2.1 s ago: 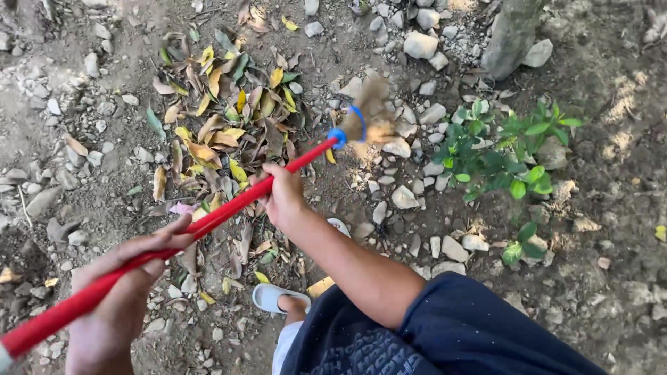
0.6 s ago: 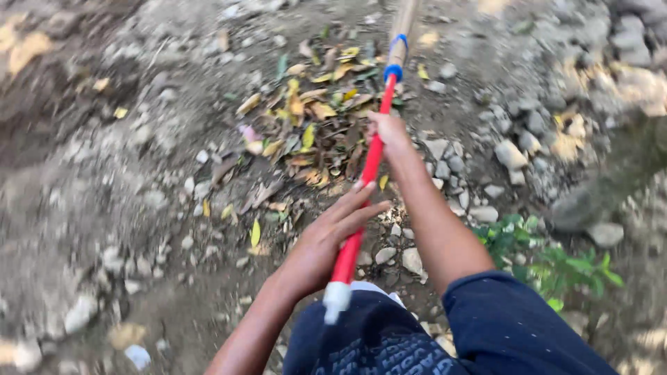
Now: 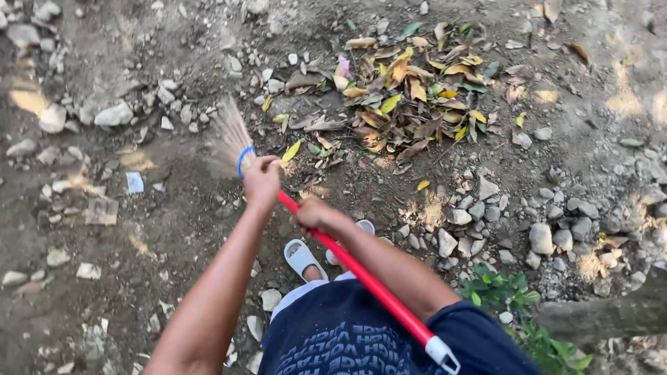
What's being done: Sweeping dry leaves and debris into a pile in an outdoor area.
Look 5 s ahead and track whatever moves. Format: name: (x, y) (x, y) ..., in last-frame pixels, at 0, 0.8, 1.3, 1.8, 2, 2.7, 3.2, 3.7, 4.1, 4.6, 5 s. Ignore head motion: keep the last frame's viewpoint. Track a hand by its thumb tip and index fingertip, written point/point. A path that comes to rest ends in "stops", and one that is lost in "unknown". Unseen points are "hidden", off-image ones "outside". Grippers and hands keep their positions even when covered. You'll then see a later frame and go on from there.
red-handled stick broom: (292, 205) (487, 158) (363, 268) (472, 232) (386, 250) (547, 246) (287, 273) (401, 212) (291, 195) (476, 128) (531, 61)
pile of dry leaves: (412, 96) (408, 85) (407, 98) (397, 103) (419, 87) (419, 87) (419, 87) (419, 87) (419, 87) (431, 70) (447, 50)
left hand: (276, 165)/(277, 160) (293, 181)/(293, 179) (313, 192)/(311, 191) (328, 214)/(326, 211) (373, 226)/(370, 221) (392, 256)/(384, 248) (308, 220)/(305, 214) (291, 195)/(290, 192) (298, 158)/(297, 152) (326, 112)/(323, 113) (346, 89)/(340, 90)
right hand: (292, 223)/(293, 217) (477, 158)/(485, 147) (365, 282)/(364, 265) (458, 246)/(462, 232) (386, 266)/(388, 249) (537, 261)/(539, 246) (292, 289)/(289, 283) (390, 229)/(404, 211) (282, 208)/(284, 197) (470, 142)/(476, 132) (522, 72)/(526, 66)

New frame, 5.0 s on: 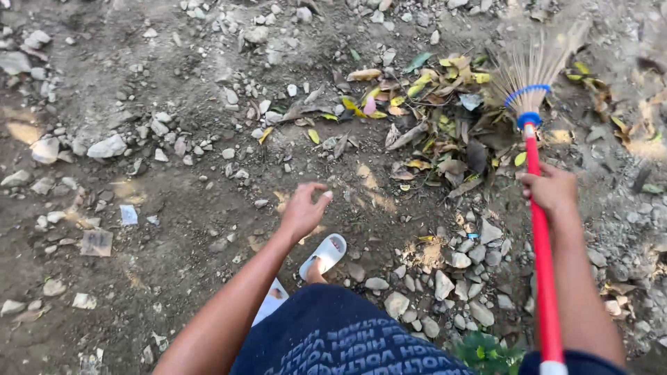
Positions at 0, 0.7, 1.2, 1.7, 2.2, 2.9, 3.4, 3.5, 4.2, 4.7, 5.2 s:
red-handled stick broom: (534, 167) (311, 203) (398, 189) (370, 246) (420, 252) (497, 263) (326, 214) (298, 204) (395, 150) (428, 157) (410, 87)
pile of dry leaves: (448, 117) (425, 108) (439, 114) (466, 126) (466, 126) (486, 135) (499, 138) (499, 138) (443, 50) (453, 60) (479, 110)
left hand: (328, 196)/(324, 189) (283, 170)/(280, 168) (288, 176)/(289, 173) (304, 199)/(301, 197) (358, 223)/(351, 218) (374, 228)/(366, 222) (351, 191)/(344, 184) (336, 180)/(329, 173) (333, 118)/(333, 119) (323, 103)/(321, 103) (381, 81)/(377, 83)
right hand: (523, 178)/(528, 168) (306, 221)/(310, 206) (383, 200)/(400, 184) (361, 258)/(370, 246) (416, 271)/(425, 251) (488, 273)/(501, 258) (322, 229)/(322, 225) (304, 218)/(304, 214) (381, 162)/(400, 149) (419, 168)/(429, 159) (402, 99)/(416, 85)

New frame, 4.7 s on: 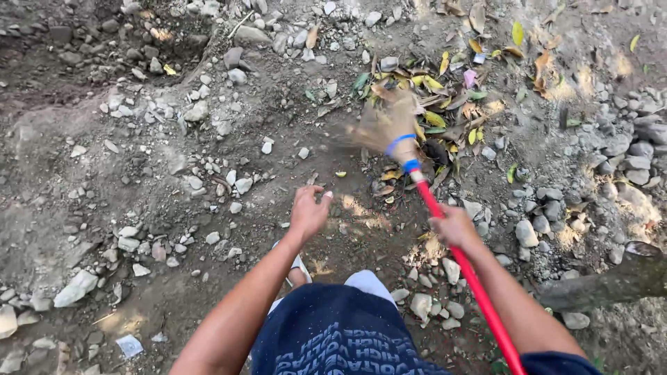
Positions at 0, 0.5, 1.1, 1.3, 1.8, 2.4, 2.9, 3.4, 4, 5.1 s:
red-handled stick broom: (434, 206) (403, 158) (495, 96) (496, 83) (452, 62) (456, 19) outside outside outside outside
pile of dry leaves: (427, 120) (426, 112) (426, 112) (426, 112) (426, 112) (426, 112) outside outside (490, 42) (490, 42)
left hand: (329, 198)/(322, 193) (373, 158)/(365, 156) (419, 109)/(406, 108) (433, 98)/(423, 95) (423, 46)/(429, 37) outside outside outside outside outside
right hand: (431, 220)/(433, 206) (402, 174)/(406, 152) (490, 101)/(497, 92) (492, 92)/(498, 81) (447, 65)/(455, 65) (452, 95)/(449, 93) outside outside outside outside

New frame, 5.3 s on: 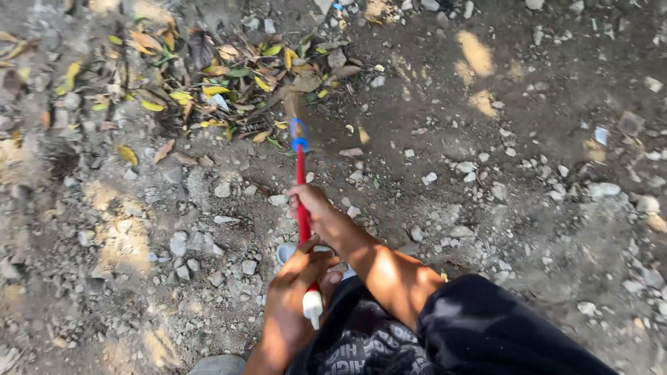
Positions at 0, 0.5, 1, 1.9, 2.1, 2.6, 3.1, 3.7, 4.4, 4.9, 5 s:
red-handled stick broom: (302, 198) (286, 185) (141, 204) outside outside (12, 222) (150, 162) (248, 111) (204, 14) (211, 44) (195, 27)
left hand: (338, 275)/(335, 263) (267, 224)/(268, 228) (125, 242)/(136, 234) outside outside outside (62, 223)/(69, 203) (218, 128)/(223, 122) (159, 50)/(168, 65) (233, 68)/(231, 71) (223, 64)/(222, 63)
right hand: (289, 194)/(292, 193) (290, 170)/(291, 177) (149, 204)/(155, 204) outside (3, 224)/(5, 226) (32, 226)/(32, 224) (194, 145)/(193, 147) (263, 125)/(260, 119) (203, 34)/(205, 37) (206, 69)/(208, 68) (192, 52)/(195, 52)

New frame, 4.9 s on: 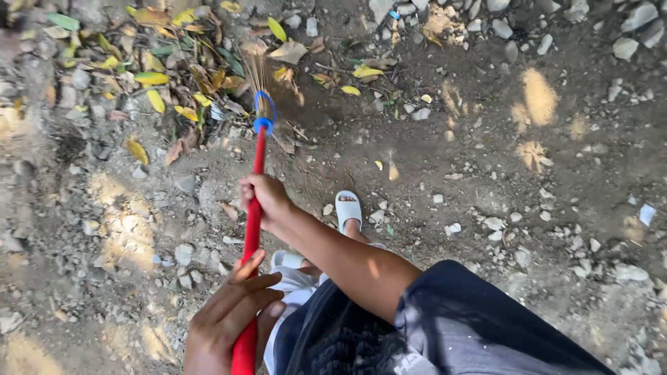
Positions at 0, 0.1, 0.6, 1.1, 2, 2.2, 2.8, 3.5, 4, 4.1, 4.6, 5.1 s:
red-handled stick broom: (255, 193) (239, 185) (282, 191) (58, 166) (64, 159) outside (225, 114) (321, 90) (499, 131) (494, 140) (382, 121) (453, 123)
pile of dry leaves: (177, 73) (177, 73) (177, 73) (77, 58) outside outside (131, 61) stops
left hand: (288, 306)/(283, 303) (277, 316)/(275, 309) (212, 243)/(227, 235) (27, 242)/(30, 212) outside outside (144, 165)/(161, 148) (390, 152)/(385, 154) (375, 90)/(370, 92) (378, 98)/(372, 104) (339, 78)/(341, 84) (364, 95)/(358, 97)
right hand: (242, 185)/(245, 181) (229, 173)/(232, 175) (294, 171)/(299, 171) (78, 165)/(83, 156) (106, 165)/(109, 160) (7, 164)/(10, 161) (256, 111)/(254, 107) (304, 97)/(314, 98) (484, 122)/(491, 124) (479, 131)/(486, 136) (375, 119)/(367, 116) (444, 114)/(442, 117)

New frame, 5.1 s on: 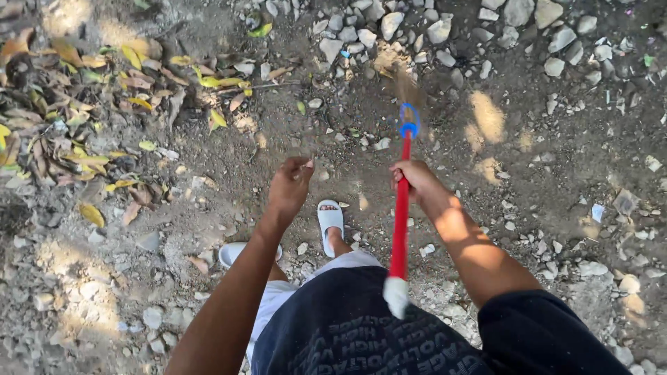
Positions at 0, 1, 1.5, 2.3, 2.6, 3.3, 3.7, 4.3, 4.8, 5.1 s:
red-handled stick broom: (403, 175) (410, 139) (343, 154) (121, 153) outside (117, 100) outside (121, 29) outside (147, 28)
pile of dry leaves: (83, 115) (83, 115) (83, 115) (83, 115) outside outside outside outside stops
left hand: (311, 165)/(308, 163) (276, 165)/(279, 165) (266, 163)/(267, 162) (67, 160)/(132, 168) outside/(25, 159) (9, 98)/(66, 112) outside (19, 13)/(77, 36) outside (5, 28)/(53, 42)
right hand: (393, 167)/(392, 170) (397, 130)/(409, 140) (340, 158)/(359, 163) (151, 148)/(153, 156) (24, 117)/(15, 123) (154, 104)/(157, 103) outside (153, 54)/(160, 48) (7, 24)/(16, 32) (183, 55)/(182, 52)

